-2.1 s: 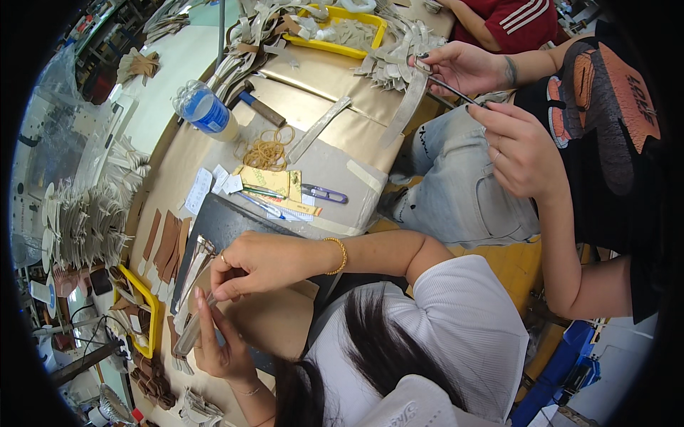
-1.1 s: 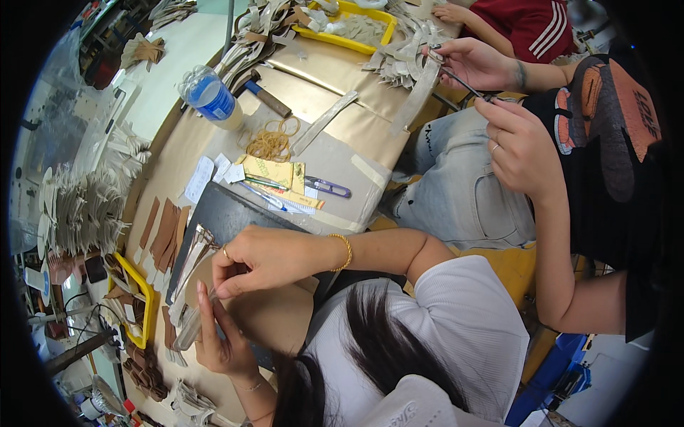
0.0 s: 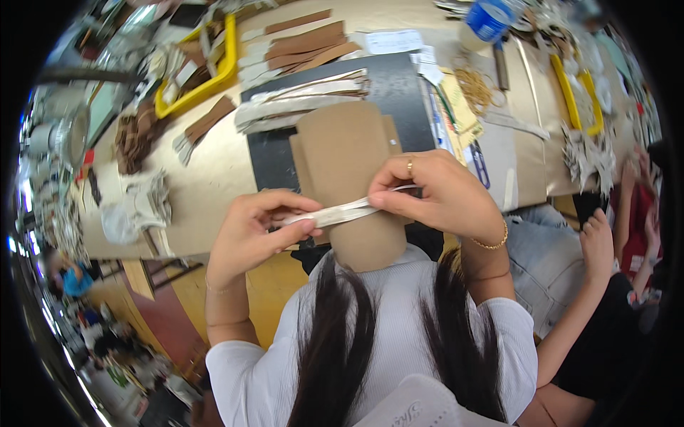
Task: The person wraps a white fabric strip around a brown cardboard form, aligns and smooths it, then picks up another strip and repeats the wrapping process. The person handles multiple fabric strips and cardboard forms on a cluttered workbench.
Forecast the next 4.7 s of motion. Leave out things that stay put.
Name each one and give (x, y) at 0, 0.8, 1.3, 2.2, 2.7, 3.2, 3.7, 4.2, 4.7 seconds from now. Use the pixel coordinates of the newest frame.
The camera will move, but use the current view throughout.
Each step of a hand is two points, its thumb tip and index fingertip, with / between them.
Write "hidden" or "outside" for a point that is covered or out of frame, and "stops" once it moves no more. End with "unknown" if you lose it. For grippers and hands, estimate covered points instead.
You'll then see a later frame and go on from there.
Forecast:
grey-white fabric strip: (344, 212) (352, 219) (350, 222) (354, 226) (355, 219) stops
left hand: (311, 225)/(314, 207) (343, 224)/(340, 223) (337, 232)/(336, 228) (336, 234)/(332, 233) (323, 232)/(318, 228) (316, 234)/(312, 229) (314, 234)/(311, 228) (312, 234)/(307, 228) (309, 235)/(304, 228)
right hand: (377, 200)/(380, 192) (372, 225)/(380, 214) (370, 218)/(378, 208) (374, 210)/(382, 203) (396, 202)/(402, 196) (395, 201)/(402, 197) (393, 198)/(398, 196) (393, 191)/(396, 191) (394, 181)/(392, 181)

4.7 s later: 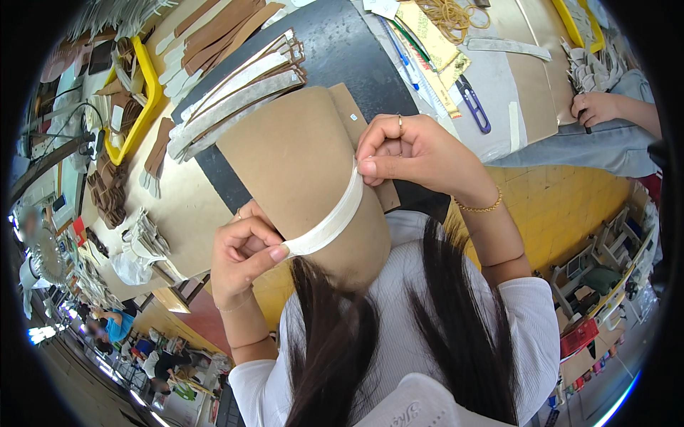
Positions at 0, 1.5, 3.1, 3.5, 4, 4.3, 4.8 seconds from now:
grey-white fabric strip: (335, 223) (354, 193) (345, 98) (391, 84) (553, 52) (359, 213) (333, 225)
brown strip with grey tip: (156, 154) (156, 154) (156, 154) (151, 149) (308, 217) (352, 207) (351, 189)
left hand: (284, 254)/(278, 246) (289, 244)/(285, 240) (143, 180)/(144, 180) (131, 160)/(128, 166) (216, 252)/(209, 221) (268, 224)/(291, 208) (243, 219)/(291, 210)
right hand: (364, 168)/(363, 164) (352, 307)/(290, 267) (355, 113)/(352, 114) (397, 99)/(391, 98) (567, 64)/(537, 35) (376, 195)/(387, 190) (339, 213)/(356, 210)

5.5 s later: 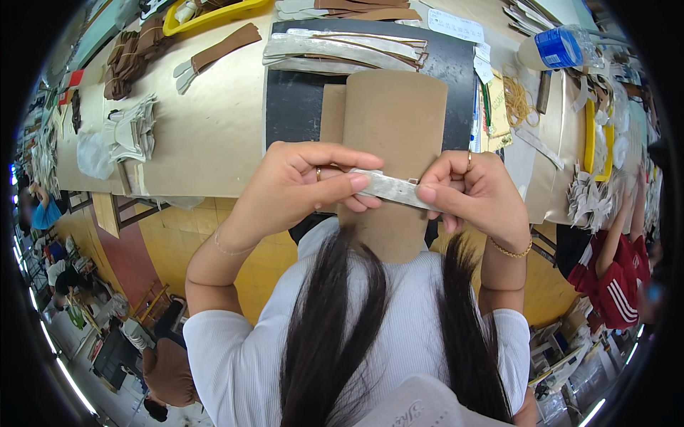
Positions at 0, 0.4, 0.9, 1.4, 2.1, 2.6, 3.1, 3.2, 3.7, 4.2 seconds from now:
grey-white fabric strip: (415, 194) (414, 195) (410, 195) (406, 194) (388, 190) (393, 192) (391, 194) (387, 196) (379, 191) (386, 191)
brown strip with grey tip: (411, 181) (410, 184) (406, 186) (403, 186) (380, 181) (384, 183) (396, 185) (394, 186) stops
left hand: (361, 179)/(374, 163) (352, 177)/(358, 154) (349, 175)/(338, 150) (349, 173)/(334, 146) (309, 165)/(292, 137) (322, 160)/(310, 135) (316, 169)/(296, 141) (312, 172)/(288, 143) (307, 170)/(285, 145) (321, 166)/(302, 142)
right hand: (419, 190)/(427, 195) (423, 200)/(433, 193) (420, 199)/(431, 195) (417, 198)/(432, 197) (433, 200)/(441, 203) (434, 203)/(444, 205) (445, 212)/(458, 217) (447, 216)/(460, 221) (437, 204)/(451, 215) (436, 204)/(451, 212)

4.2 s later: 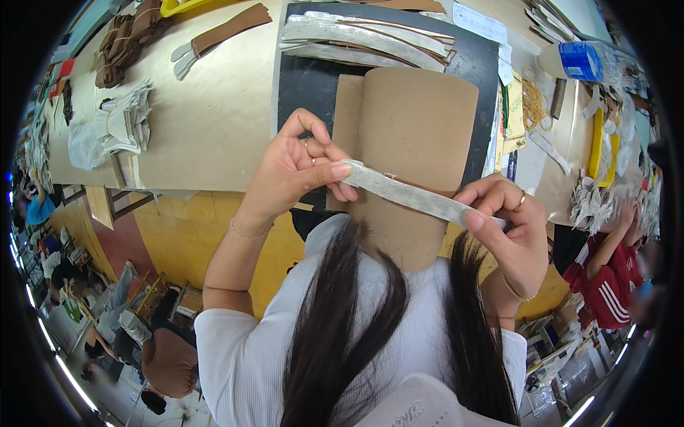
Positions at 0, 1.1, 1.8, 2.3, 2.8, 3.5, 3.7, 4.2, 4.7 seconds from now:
grey-white fabric strip: (415, 197) (396, 200) (395, 196) (392, 184) (413, 179) (415, 203) (446, 230) (372, 44) (367, 41)
brown strip with grey tip: (410, 186) (396, 192) (389, 187) (387, 189) (412, 180) (408, 206) (439, 233) (371, 51) hidden
left hand: (342, 165)/(321, 137) (327, 163)/(309, 134) (320, 166)/(301, 135) (327, 163)/(311, 140) (340, 177)/(314, 146) (342, 180)/(348, 146) (361, 202)/(378, 179) (301, 26)/(307, 19) (188, 39)/(189, 33)
right hand: (466, 216)/(479, 223) (453, 196)/(445, 197) (442, 190)/(426, 194) (457, 169)/(446, 174) (383, 272)/(375, 207) (523, 167)/(522, 151) (537, 151)/(542, 139) (537, 145)/(540, 133) (538, 144)/(542, 134)

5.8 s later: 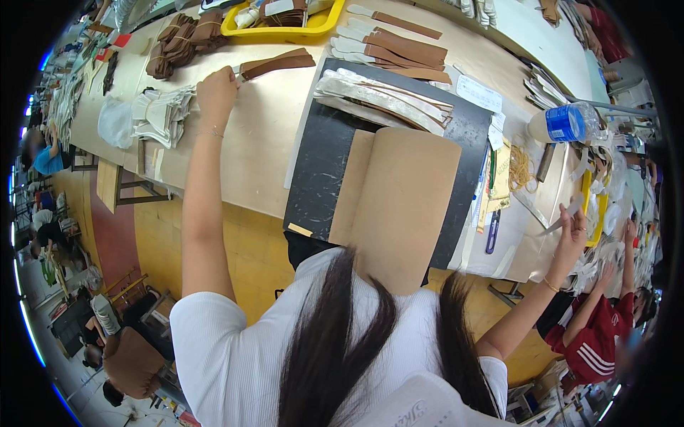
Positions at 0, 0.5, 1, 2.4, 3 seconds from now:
grey-white fabric strip: (563, 220) (573, 239) (586, 224) (411, 220) (471, 232)
brown strip with grey tip: (267, 64) (264, 39) (413, 218) (417, 212) (410, 230)
left hand: (234, 84)/(228, 83) (238, 43)/(240, 32) (384, 202)/(386, 188) (381, 209)/(394, 191) (351, 242)/(369, 231)
right hand: (568, 214)/(574, 203) (588, 234)/(597, 227) (578, 232)/(579, 223) (424, 221)/(430, 222) (480, 251)/(488, 239)

